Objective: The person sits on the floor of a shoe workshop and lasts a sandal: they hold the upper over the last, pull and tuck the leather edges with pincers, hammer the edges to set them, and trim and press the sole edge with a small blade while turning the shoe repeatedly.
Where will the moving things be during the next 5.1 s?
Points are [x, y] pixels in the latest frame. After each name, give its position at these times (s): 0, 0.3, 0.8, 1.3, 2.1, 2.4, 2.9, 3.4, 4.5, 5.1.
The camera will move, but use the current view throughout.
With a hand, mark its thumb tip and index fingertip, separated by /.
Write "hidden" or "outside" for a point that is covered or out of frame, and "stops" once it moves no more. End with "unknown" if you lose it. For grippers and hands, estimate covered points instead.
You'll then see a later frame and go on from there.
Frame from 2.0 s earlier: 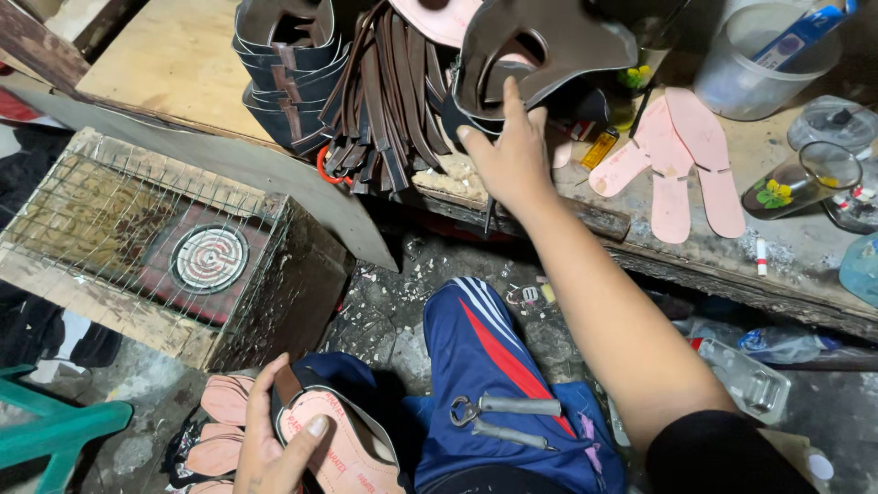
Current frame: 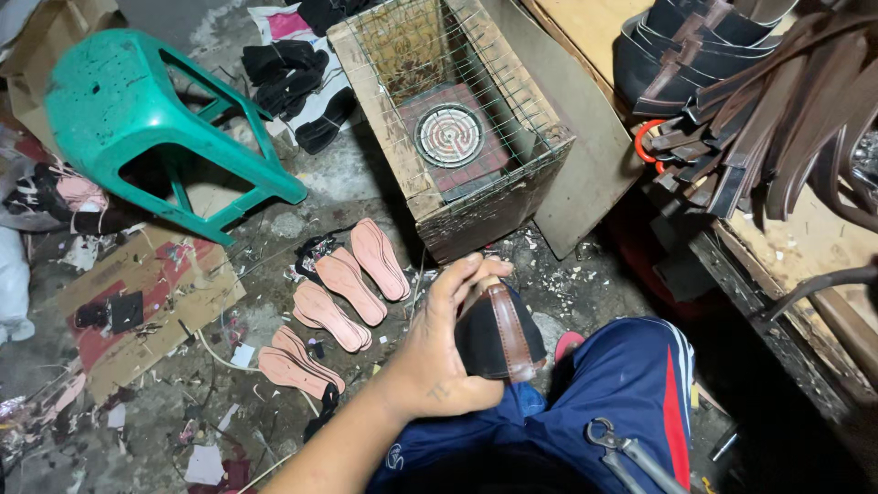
black shoe with brown trim on a wooden last: [497, 333] [476, 265] [486, 273] [505, 296] [514, 345] [483, 331] [449, 355] [469, 430] [516, 361] [550, 386]
metal pincers with grey handles: [624, 453] [624, 453] [624, 453] [624, 453] [624, 453] [624, 453] [624, 453] [624, 453] [591, 434] [609, 474]
thin metal rod tool: hidden hidden [515, 325] [536, 340] [560, 381] [551, 400] hidden hidden outside outside
left hand: [501, 377]/[473, 255] [497, 300]/[472, 217] [477, 196]/[488, 195] [502, 238]/[520, 239] [516, 377]/[507, 273] [485, 371]/[473, 277] [466, 404]/[424, 277] [484, 429]/[471, 369] [518, 392]/[527, 300] [559, 406]/[564, 328]
right hand: [818, 296]/[840, 290] [803, 343]/[808, 315] [547, 362]/[533, 334] [560, 369]/[535, 376] [572, 394]/[551, 398] [549, 372]/[534, 381] [740, 332]/[735, 322] [735, 359]/[764, 340] [583, 474]/[562, 438] outside/[579, 448]

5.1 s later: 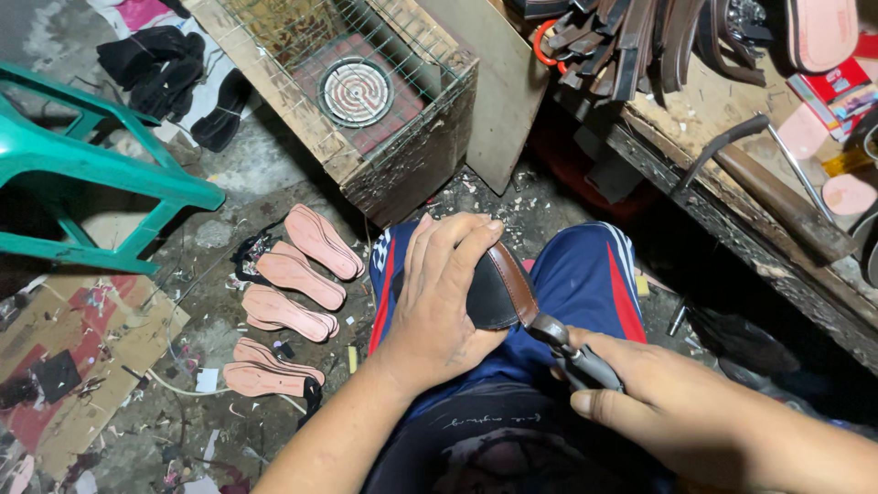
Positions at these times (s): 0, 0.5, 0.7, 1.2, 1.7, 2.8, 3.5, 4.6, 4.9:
black shoe with brown trim on a wooden last: [497, 288] [512, 309] [497, 296] [384, 204] [416, 212] [464, 242] [425, 220] [505, 278] [509, 283]
metal pincers with grey handles: [573, 357] [590, 367] [593, 351] [455, 232] [479, 277] [543, 278] [508, 256] [604, 352] [615, 358]
left hand: [512, 308]/[493, 223] [528, 326]/[518, 252] [513, 315]/[490, 233] [408, 223]/[348, 141] [430, 243]/[412, 157] [480, 276]/[466, 187] [451, 181]/[437, 104] [597, 299]/[589, 284] [597, 311]/[592, 296]
right hand: [579, 405]/[544, 345] [609, 411]/[573, 363] [585, 383]/[573, 353] [431, 246]/[449, 212] [481, 299]/[449, 277] [537, 319]/[528, 285] [503, 286]/[500, 246] [605, 352]/[583, 329] [611, 357]/[594, 349]

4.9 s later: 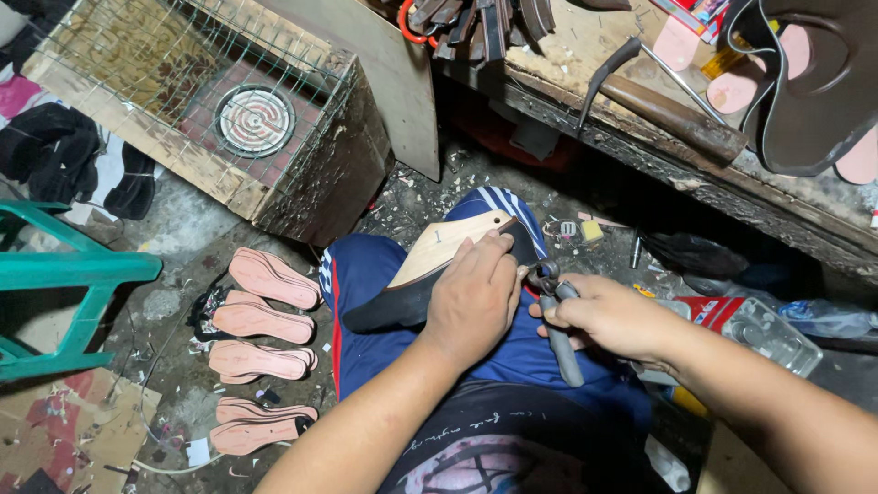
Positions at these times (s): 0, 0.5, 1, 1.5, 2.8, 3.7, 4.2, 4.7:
black shoe with brown trim on a wooden last: [428, 272] [427, 274] [429, 275] [435, 281] [467, 240] [455, 252] [363, 223] [310, 306]
metal pincers with grey handles: [556, 313] [558, 312] [568, 317] [577, 330] [509, 295] [617, 192] [482, 324] [417, 343]
left hand: [520, 273]/[511, 260] [518, 272]/[510, 259] [521, 279]/[514, 265] [527, 299]/[523, 282] [496, 220]/[498, 186] [482, 248]/[488, 202] [387, 242]/[354, 150] [341, 353]/[300, 234]
right hand: [551, 313]/[537, 309] [558, 312]/[549, 316] [559, 310]/[562, 313] [556, 318]/[568, 325] [510, 278]/[485, 268] [616, 180]/[590, 159] [483, 336]/[452, 316] [426, 347]/[393, 348]

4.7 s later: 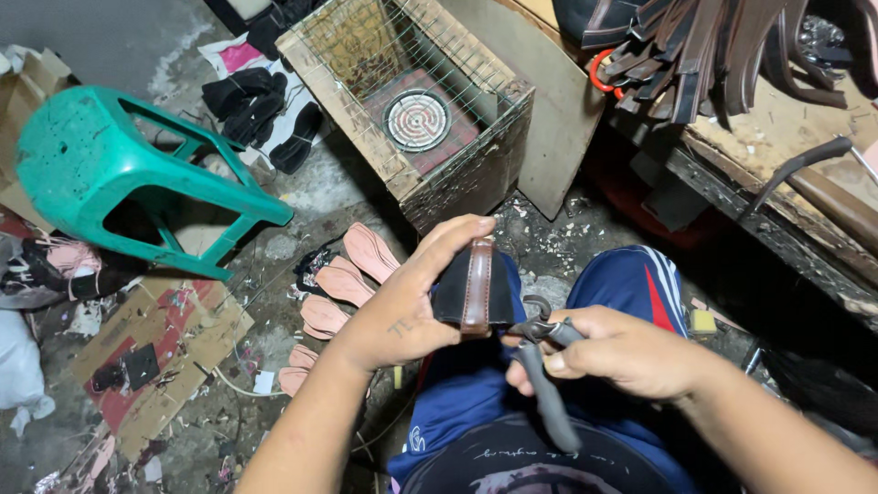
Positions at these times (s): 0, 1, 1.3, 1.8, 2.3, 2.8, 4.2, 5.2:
black shoe with brown trim on a wooden last: [473, 288] [490, 263] [483, 240] [527, 266] [577, 290] [564, 294] [552, 250] [528, 281]
metal pincers with grey handles: [542, 357] [564, 354] [536, 302] [599, 364] [620, 351] [638, 360] [592, 301] [639, 350]
left hand: [481, 339]/[489, 226] [493, 305]/[496, 205] [490, 279]/[497, 197] [521, 300]/[550, 230] [621, 275]/[636, 247] [633, 298]/[645, 274] [552, 295]/[559, 206] [612, 301]/[620, 253]
right hand: [555, 363]/[514, 353] [534, 343]/[533, 348] [513, 295]/[512, 292] [572, 352]/[554, 346] [613, 319]/[593, 320] [646, 334]/[618, 329] [580, 307]/[602, 295] [634, 326]/[605, 326]

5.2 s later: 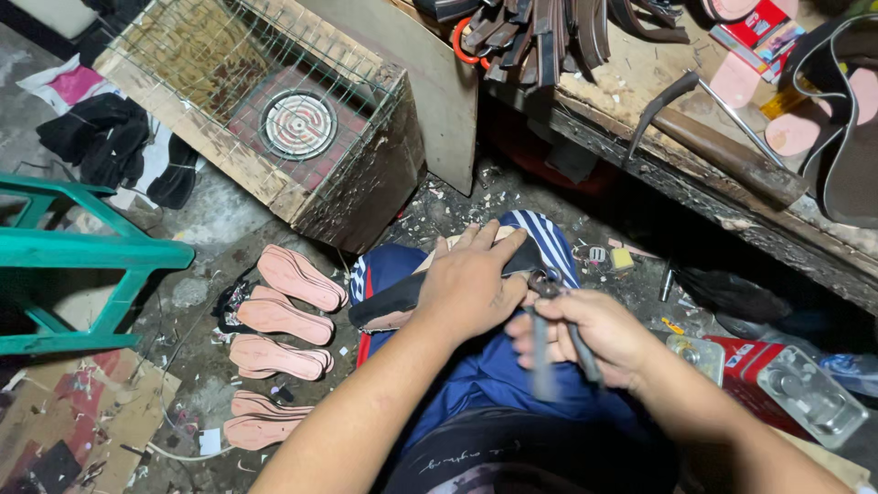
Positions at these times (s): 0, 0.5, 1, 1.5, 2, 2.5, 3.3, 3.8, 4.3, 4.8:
black shoe with brown trim on a wooden last: [436, 281] [467, 280] [491, 277] [487, 281] [454, 295] [479, 329] [442, 341] [443, 367] [416, 343] [398, 358]
metal pincers with grey handles: [556, 322] [560, 337] [536, 330] [568, 355] [561, 389] hidden hidden hidden hidden hidden
left hand: [520, 281]/[518, 230] [523, 269]/[535, 229] [532, 277]/[531, 224] [542, 286]/[536, 235] [502, 249]/[505, 220] [446, 291]/[454, 270] [445, 361]/[435, 299] [482, 377]/[417, 338] [398, 312]/[403, 263] [382, 299]/[404, 282]
right hand: [546, 300]/[521, 306] [541, 316]/[523, 311] [547, 312]/[512, 313] [546, 330]/[546, 346] [563, 418]/[554, 358] [505, 354]/[512, 331] [487, 318]/[476, 263] [491, 336]/[476, 325] [442, 307]/[427, 254] [414, 379]/[403, 300]

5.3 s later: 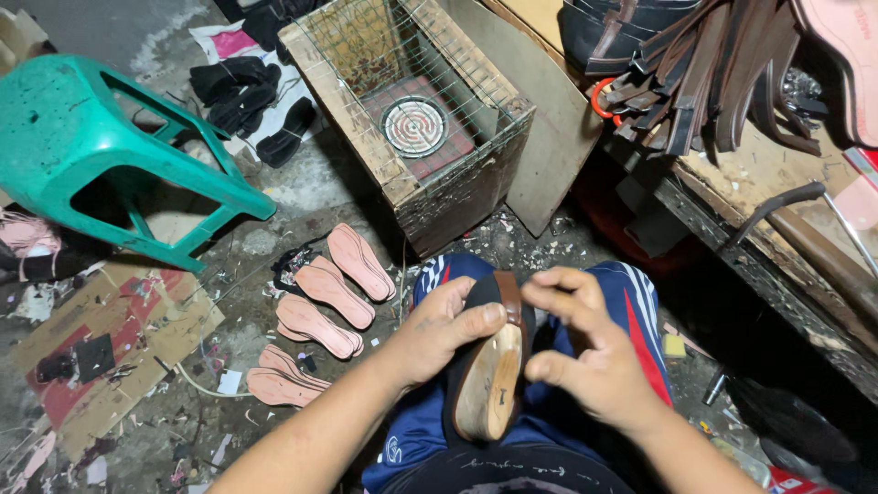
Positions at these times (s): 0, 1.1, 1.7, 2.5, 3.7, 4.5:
black shoe with brown trim on a wooden last: [490, 357] [549, 310] [566, 314] [544, 307] [579, 300] [533, 303]
metal pincers with grey handles: hidden [579, 422] [614, 437] [623, 346] [611, 339] [610, 341]
left hand: [499, 311]/[509, 307] [557, 299]/[553, 255] [569, 289]/[564, 287] [574, 331]/[586, 295] [582, 298]/[564, 271] [497, 329]/[489, 288]
right hand: [526, 379]/[523, 301] [595, 328]/[582, 328] [614, 459]/[624, 418] [619, 372]/[624, 339] [623, 361]/[622, 332] [588, 364]/[588, 340]

